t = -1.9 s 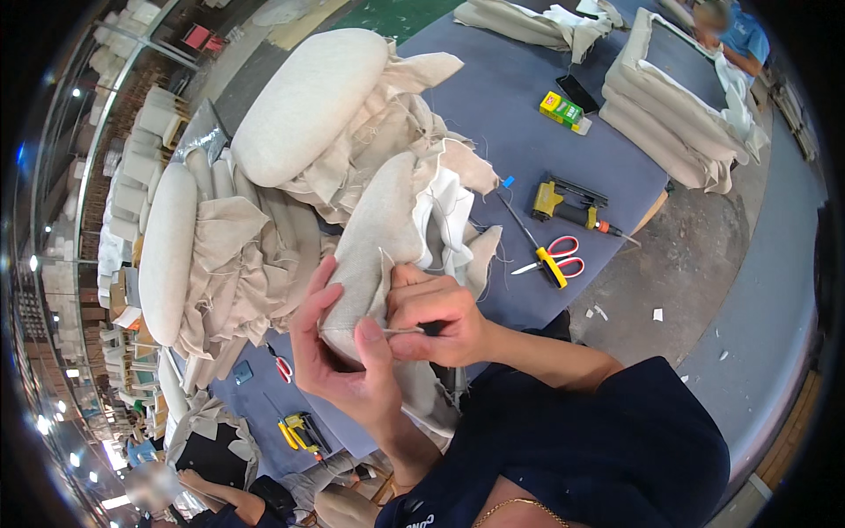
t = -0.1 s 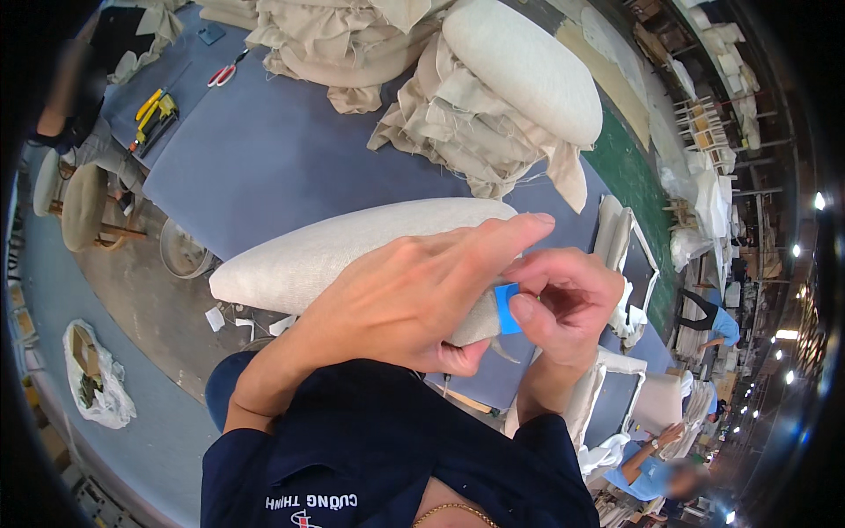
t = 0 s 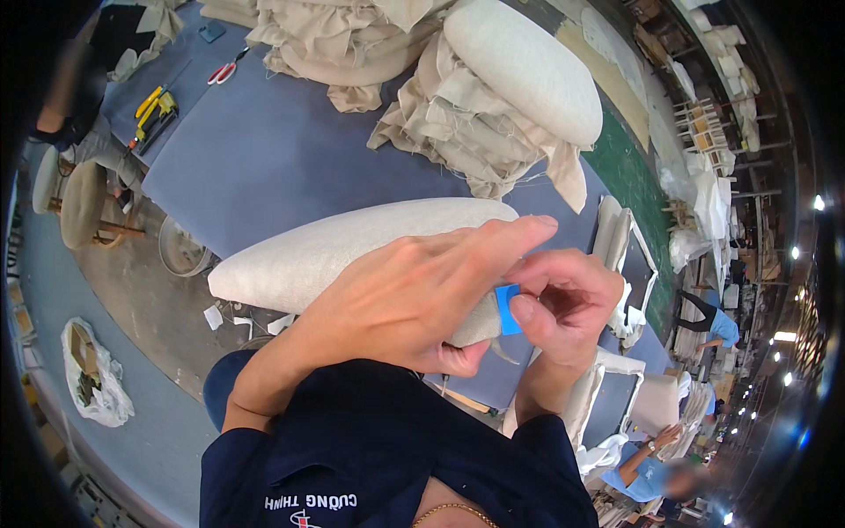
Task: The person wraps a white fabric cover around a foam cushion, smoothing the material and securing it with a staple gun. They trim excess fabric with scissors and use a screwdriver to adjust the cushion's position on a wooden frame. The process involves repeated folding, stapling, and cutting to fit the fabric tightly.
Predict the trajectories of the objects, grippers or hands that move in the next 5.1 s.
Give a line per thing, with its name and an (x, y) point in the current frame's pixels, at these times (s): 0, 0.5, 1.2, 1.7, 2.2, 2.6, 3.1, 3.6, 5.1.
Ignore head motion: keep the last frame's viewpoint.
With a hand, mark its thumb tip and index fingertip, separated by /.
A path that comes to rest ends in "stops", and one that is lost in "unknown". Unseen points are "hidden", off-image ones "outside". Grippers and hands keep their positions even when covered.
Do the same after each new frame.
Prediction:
fabric-covered seat cushion: (383, 251) (414, 226) (391, 222) (373, 212) (383, 212) (390, 196) (371, 203) (387, 219) (467, 257)
yellow and black staple gun: (474, 330) (474, 330) (474, 330) (474, 330) (474, 330) (456, 313) (486, 337) (572, 394) (484, 346)
small blue plastic piece: (507, 309) (460, 292) (436, 284) stops
left hand: (467, 333)/(522, 230) (417, 249)/(488, 115) (399, 203)/(400, 157) (444, 227)/(419, 117) (429, 176)/(452, 109) (452, 145)/(477, 92) (438, 159)/(463, 108) (457, 191)/(495, 148) (463, 161)/(484, 98)
right hand: (507, 298)/(508, 267) (505, 269)/(501, 272) (406, 187)/(423, 125) (392, 203)/(423, 148) (471, 291)/(496, 279) (436, 325)/(464, 311) (474, 331)/(486, 319) (504, 322)/(534, 282) (462, 335)/(475, 326)

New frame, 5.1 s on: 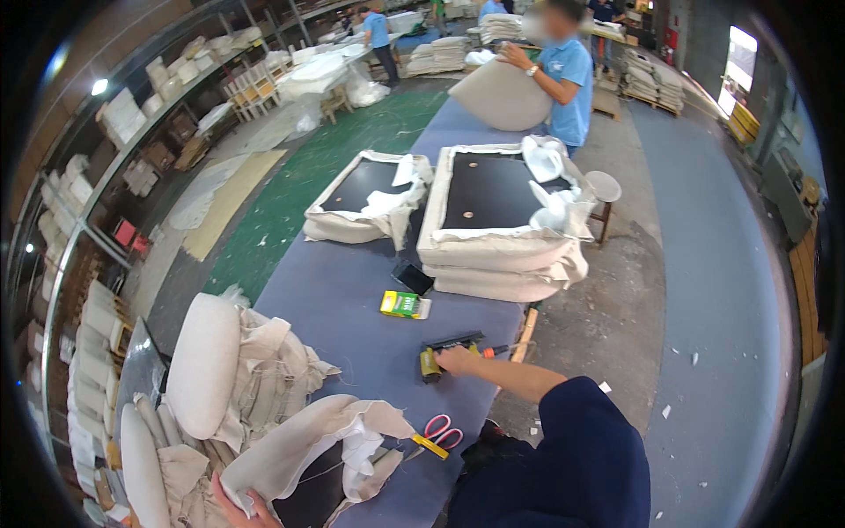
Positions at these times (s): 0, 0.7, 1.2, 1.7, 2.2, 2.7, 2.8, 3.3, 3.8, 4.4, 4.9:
fabric-covered seat cushion: (317, 459) (303, 469) (280, 490) (270, 501) (298, 474) (300, 466) (300, 469) (282, 486) (288, 508) (297, 510) (311, 489)
small tuft of white padding: hidden hidden hidden hidden hidden hidden hidden (336, 414) (219, 464) (243, 482) hidden
left hand: (249, 487)/(216, 475) (244, 495)/(254, 480) (253, 491)/(224, 477) (228, 473)/(220, 471) (221, 472)/(214, 471) (236, 478)/(217, 472) (235, 480)/(218, 474) (236, 472)/(224, 469) (251, 495)/(241, 483) (236, 487)/(229, 473) (231, 479)/(225, 467)
right hand: (448, 371)/(440, 358) (268, 511)/(275, 498) (449, 462)/(452, 463) (430, 454)/(427, 447) (359, 429)/(351, 399) (350, 400)/(359, 383) (345, 399)/(356, 385) (331, 413)/(337, 415) (240, 466)/(222, 462) (257, 484)/(249, 480) (255, 477)/(254, 464)

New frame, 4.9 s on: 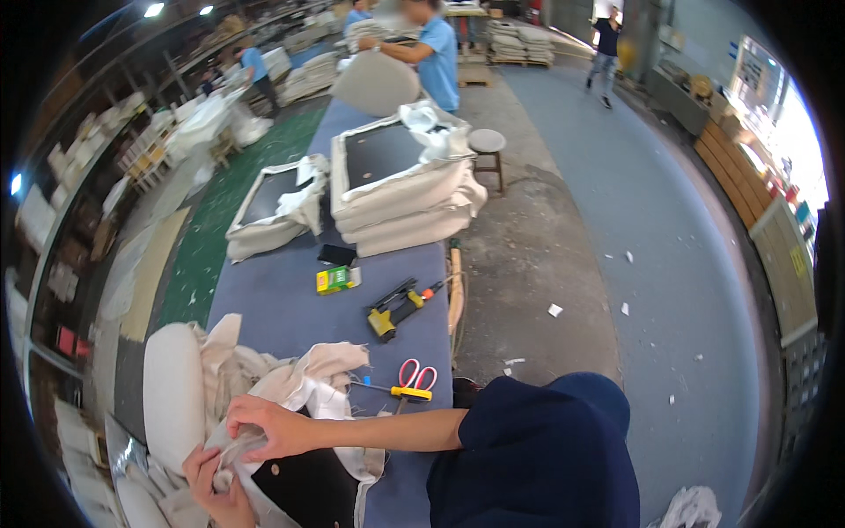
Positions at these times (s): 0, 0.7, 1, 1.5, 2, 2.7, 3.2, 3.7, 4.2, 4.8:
fabric-covered seat cushion: (310, 449) (304, 431) (290, 471) (296, 490) (270, 517) (273, 521) (272, 522) (272, 510) (278, 508) (305, 516)
yellow-handled screwdriver: (403, 392) (389, 390) (391, 389) (358, 351) (366, 381) stops
thin black-handled metal pick: hidden hidden hidden hidden hidden (282, 484) (278, 509) (280, 514) hidden hidden
left hand: (228, 470)/(216, 452) (208, 475)/(200, 470) outside/(200, 527) outside outside outside outside outside outside outside/(285, 527)
right hand: (251, 455)/(245, 437) (410, 405)/(391, 391) (411, 390)/(404, 386) (373, 362)/(362, 353) (359, 403)/(360, 398) (290, 485)/(293, 483) (286, 508)/(291, 501) (283, 514)/(289, 507) (298, 517)/(304, 510) (338, 520)/(334, 512)

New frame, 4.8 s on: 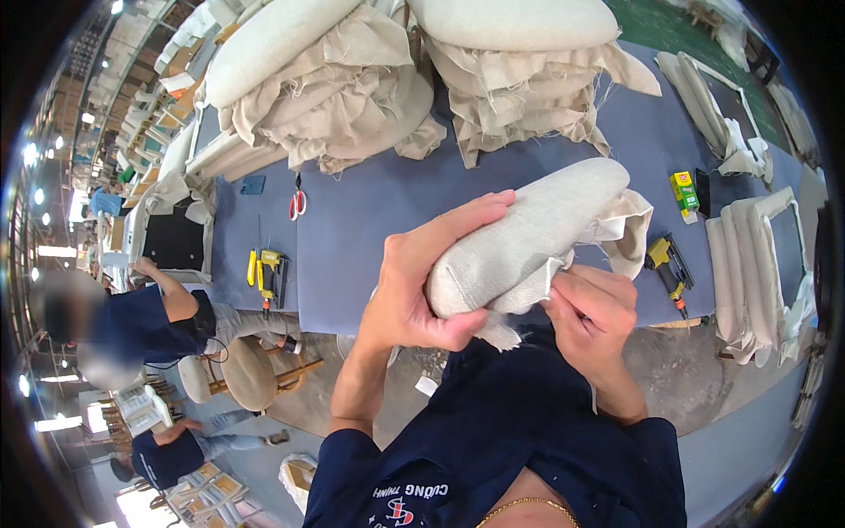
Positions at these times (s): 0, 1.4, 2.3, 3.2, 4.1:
fabric-covered seat cushion: (535, 244) (550, 275) (556, 276) (517, 271) (513, 288)
left hand: (489, 317)/(498, 209) (575, 393)/(571, 301) (594, 396)/(580, 337) (549, 380)/(487, 274) (544, 383)/(523, 314)
right hand: (532, 290)/(545, 284) (596, 383)/(610, 372) (601, 369)/(618, 353) (575, 349)/(598, 323) (606, 388)/(590, 361)

